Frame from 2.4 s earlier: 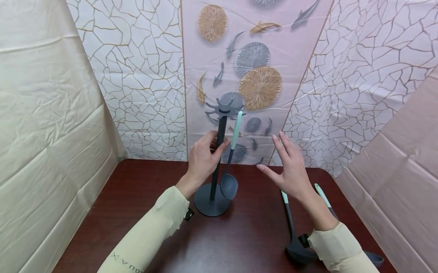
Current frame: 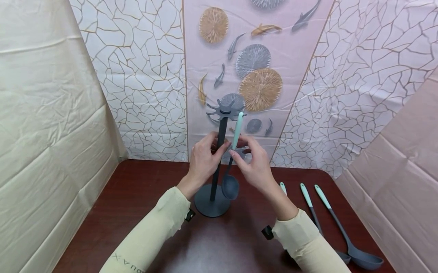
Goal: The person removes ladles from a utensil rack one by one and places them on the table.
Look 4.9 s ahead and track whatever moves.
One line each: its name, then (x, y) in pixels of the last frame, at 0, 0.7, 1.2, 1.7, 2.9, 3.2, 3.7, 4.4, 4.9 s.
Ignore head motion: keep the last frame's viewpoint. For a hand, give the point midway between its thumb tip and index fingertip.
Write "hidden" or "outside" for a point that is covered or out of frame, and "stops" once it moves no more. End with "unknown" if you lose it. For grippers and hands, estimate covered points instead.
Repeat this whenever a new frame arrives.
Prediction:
gray ladle with mint-green handle: (231, 157) (233, 159) (233, 160) (234, 161) (233, 164) (234, 164) (236, 163) (240, 164) (243, 165)
right hand: (236, 144) (236, 148) (237, 151) (237, 153) (237, 156) (238, 155) (241, 154) (245, 155) (247, 156)

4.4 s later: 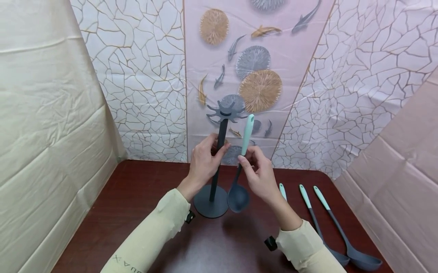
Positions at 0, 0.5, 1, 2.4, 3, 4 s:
gray ladle with mint-green handle: (240, 165) (243, 166) (246, 167) (252, 172) (252, 181) (254, 195)
right hand: (245, 156) (247, 157) (249, 157) (255, 161) (255, 168) (256, 182)

